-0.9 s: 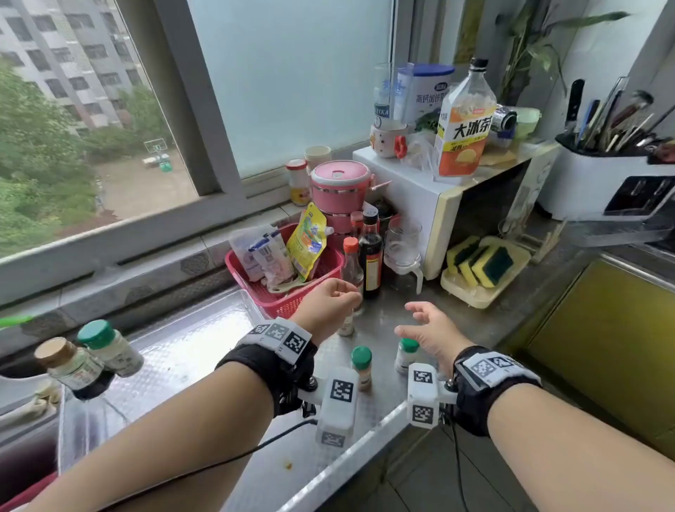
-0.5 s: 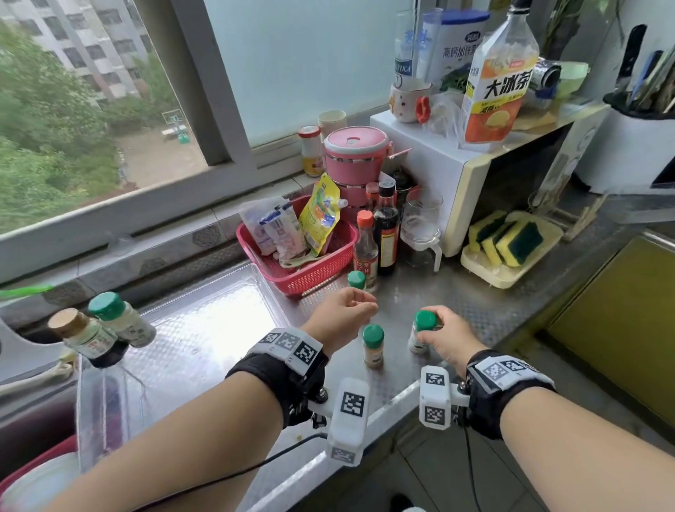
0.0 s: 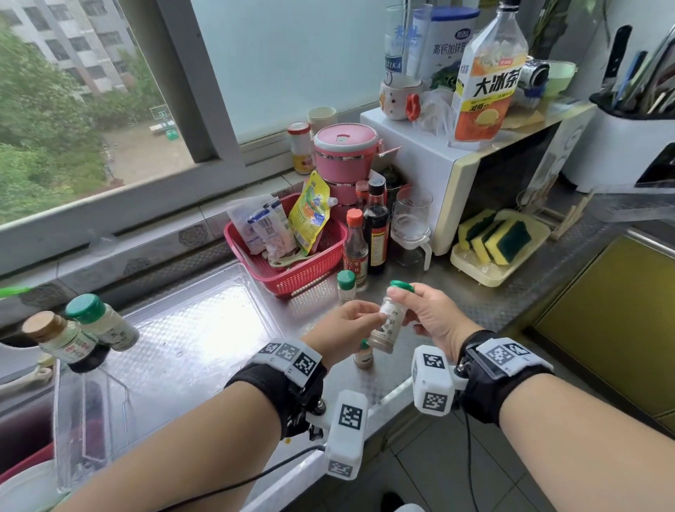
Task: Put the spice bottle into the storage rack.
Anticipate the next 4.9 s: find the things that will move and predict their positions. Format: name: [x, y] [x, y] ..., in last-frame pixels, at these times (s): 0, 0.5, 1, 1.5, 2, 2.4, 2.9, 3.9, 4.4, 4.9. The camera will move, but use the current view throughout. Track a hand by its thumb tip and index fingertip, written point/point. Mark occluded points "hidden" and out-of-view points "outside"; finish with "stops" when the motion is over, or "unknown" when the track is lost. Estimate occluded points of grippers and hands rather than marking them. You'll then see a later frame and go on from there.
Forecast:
green-capped spice bottle with pale contents: [390, 316] [346, 293] [309, 285] [249, 281] [177, 306] [127, 346] [85, 370] [161, 339] [153, 296] [162, 296]
green-capped spice bottle with orange-brown contents: [363, 355] [363, 355] [351, 335] [287, 290] [221, 301] [153, 308] [126, 313] [132, 309] stops
left hand: [385, 316]/[383, 311] [358, 302]/[357, 298] [321, 283]/[323, 283] [256, 259]/[263, 267] [182, 278]/[190, 285] [125, 319]/[137, 324] [75, 345]/[92, 338] [169, 325]/[155, 320] [137, 333]/[141, 331] [137, 334]/[141, 332]
right hand: [387, 290]/[389, 294] [356, 315]/[361, 310] [345, 327]/[346, 310] [274, 254]/[281, 261] [196, 270]/[210, 274] [135, 300]/[149, 283] [100, 314]/[117, 289] [145, 327]/[153, 323] [134, 298]/[147, 282] [145, 297]/[155, 282]

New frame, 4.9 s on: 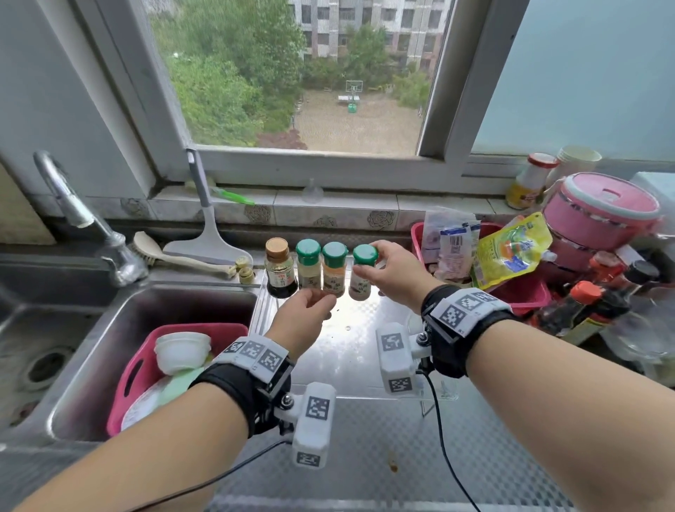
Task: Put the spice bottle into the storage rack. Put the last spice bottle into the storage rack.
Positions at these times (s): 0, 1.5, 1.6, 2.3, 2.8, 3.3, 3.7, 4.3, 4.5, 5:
green-capped spice bottle with white label: hidden [559, 327] [565, 312] [432, 281] [385, 271] [378, 265] stops
clear plastic storage rack: [343, 330] [343, 330] [343, 330] [343, 330] [343, 330] [343, 330] [343, 330] [346, 299] [346, 283] [346, 266]
left hand: [333, 294]/[332, 293] [497, 312]/[494, 298] [500, 318]/[490, 297] [395, 304]/[386, 293] [294, 282]/[286, 281] [274, 284]/[268, 274] [277, 308]/[255, 299] [279, 280]/[277, 280] [278, 264]/[281, 271] [275, 251]/[288, 256]
right hand: [352, 266]/[359, 254] [518, 313]/[514, 306] [516, 292]/[511, 289] [398, 299]/[405, 280] [379, 287]/[384, 270] [402, 285]/[412, 264] [409, 310]/[427, 304] [426, 282]/[419, 281] [426, 260]/[406, 272] [421, 240]/[415, 252]

